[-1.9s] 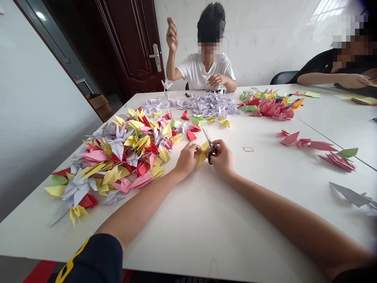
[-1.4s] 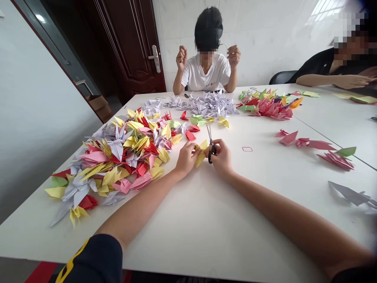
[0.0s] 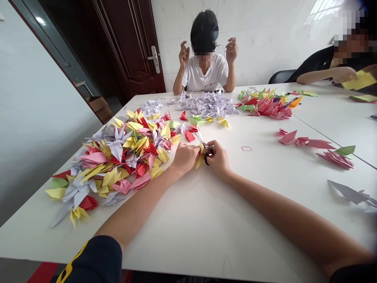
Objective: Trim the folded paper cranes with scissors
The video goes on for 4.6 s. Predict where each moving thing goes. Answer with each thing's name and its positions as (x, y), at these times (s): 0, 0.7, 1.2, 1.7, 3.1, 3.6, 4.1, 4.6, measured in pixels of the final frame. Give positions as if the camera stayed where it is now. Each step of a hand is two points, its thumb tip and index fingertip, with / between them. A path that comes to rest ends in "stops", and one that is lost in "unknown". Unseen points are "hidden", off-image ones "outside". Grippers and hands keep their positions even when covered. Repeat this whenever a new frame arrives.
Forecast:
black-handled scissors: (206, 148) (207, 146) (206, 147) (206, 147) (209, 143) (212, 148) (210, 141) (211, 141)
yellow paper crane: (200, 155) (200, 155) (200, 155) (200, 153) (190, 143) (188, 144) (197, 148) (200, 147)
left hand: (197, 152)/(199, 155) (198, 154)/(198, 154) (198, 154)/(200, 156) (198, 153)/(200, 154) (187, 144)/(190, 142) (184, 144)/(186, 144) (197, 148)/(198, 144) (202, 153)/(201, 149)
right hand: (206, 157)/(206, 149) (206, 155)/(208, 148) (207, 157)/(207, 148) (206, 156)/(207, 147) (203, 149)/(213, 146) (210, 157)/(213, 149) (205, 149)/(208, 143) (204, 149)/(209, 144)

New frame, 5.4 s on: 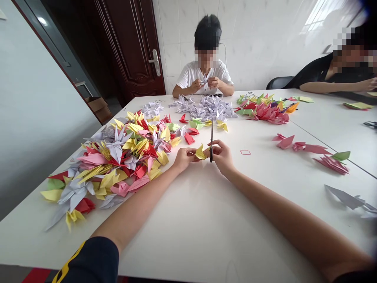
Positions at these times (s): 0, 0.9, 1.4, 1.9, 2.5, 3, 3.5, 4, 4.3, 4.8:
black-handled scissors: (211, 144) (217, 142) (222, 141) (272, 130) (257, 132) (251, 131) (229, 137) (207, 151) (214, 146) (222, 147)
yellow paper crane: (200, 153) (200, 148) (213, 142) (257, 135) (263, 134) stops
yellow paper crane: hidden hidden hidden hidden (165, 134) (206, 153) (204, 159) (202, 160) (208, 155) (207, 156)
left hand: (203, 157)/(202, 153) (200, 150)/(198, 149) (201, 159)/(202, 148) (199, 160)/(204, 158) (164, 152)/(167, 149) (202, 153)/(205, 155) (206, 157)/(205, 155) (205, 159)/(200, 150) (210, 160)/(202, 150) (208, 161)/(202, 150)
right hand: (204, 152)/(209, 147) (204, 152)/(211, 146) (216, 147)/(220, 141) (262, 138)/(271, 133) (247, 131)/(259, 130) (242, 133)/(252, 132) (223, 142)/(227, 138) (204, 158)/(207, 151) (206, 155)/(214, 149) (210, 155)/(217, 151)

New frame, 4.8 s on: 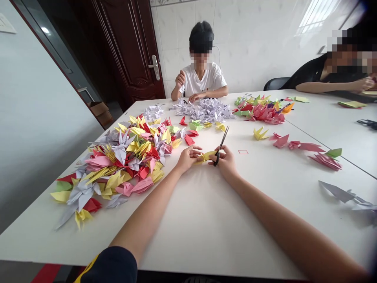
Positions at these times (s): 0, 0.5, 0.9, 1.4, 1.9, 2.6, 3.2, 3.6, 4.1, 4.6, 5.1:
left hand: (207, 161)/(202, 151) (206, 157)/(200, 155) (205, 154)/(204, 157) (204, 157)/(204, 157) (204, 154)/(197, 155) (206, 153)/(199, 155) (209, 157)/(205, 158) (209, 154)/(203, 157) stops

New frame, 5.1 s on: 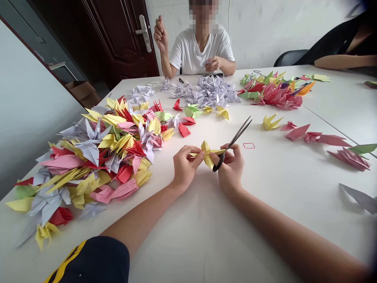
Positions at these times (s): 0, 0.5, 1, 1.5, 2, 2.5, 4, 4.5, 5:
black-handled scissors: (229, 146) (229, 146) (229, 146) (227, 145) (224, 141) (211, 155) (208, 157) (207, 158) (204, 157)
yellow paper crane: (207, 154) (208, 155) (205, 151) (204, 151) (190, 145) (186, 142) stops
left hand: (205, 151)/(203, 154) (206, 152)/(203, 156) (204, 150)/(203, 150) (209, 155)/(208, 148) (191, 148)/(192, 140) (188, 144)/(182, 139) (186, 145)/(187, 138) (183, 146)/(184, 138) (185, 144)/(183, 137)
right hand: (209, 154)/(223, 151) (209, 153)/(223, 151) (211, 152)/(223, 150) (209, 153)/(221, 151) (211, 148)/(224, 146) (209, 167)/(217, 156) (202, 167)/(216, 160) (200, 167)/(214, 160) (198, 165)/(212, 159)

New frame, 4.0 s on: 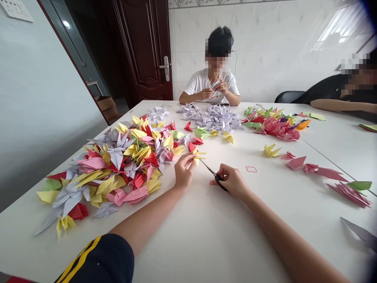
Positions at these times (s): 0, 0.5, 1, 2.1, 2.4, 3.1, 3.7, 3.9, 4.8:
black-handled scissors: (214, 175) (214, 175) (212, 174) (211, 173) (211, 174) (211, 174) (216, 169) (219, 162) (219, 170)
right hand: (209, 183)/(222, 178) (207, 182)/(220, 178) (205, 180)/(219, 177) (205, 181)/(219, 178) (206, 182)/(219, 179) (207, 182)/(220, 178) (209, 177)/(219, 172) (215, 171)/(220, 165) (221, 174)/(222, 172)

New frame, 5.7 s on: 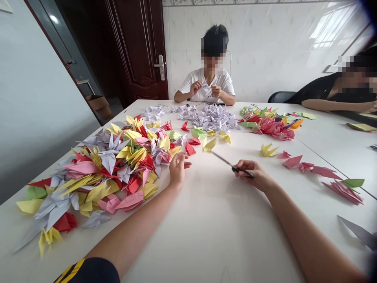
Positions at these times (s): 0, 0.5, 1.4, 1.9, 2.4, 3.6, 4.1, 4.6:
black-handled scissors: (233, 167) (237, 156) (243, 154) (241, 155) (242, 154) (225, 174) stops
yellow paper crane: (209, 145) (233, 141) stops
left hand: (185, 152)/(186, 154) (189, 157)/(190, 157) (146, 150)/(144, 146) unknown
right hand: (237, 169)/(238, 168) (237, 159)/(242, 163) (241, 157)/(248, 162) (242, 157)/(248, 162) (244, 156)/(248, 161) (226, 184)/(229, 178) stops

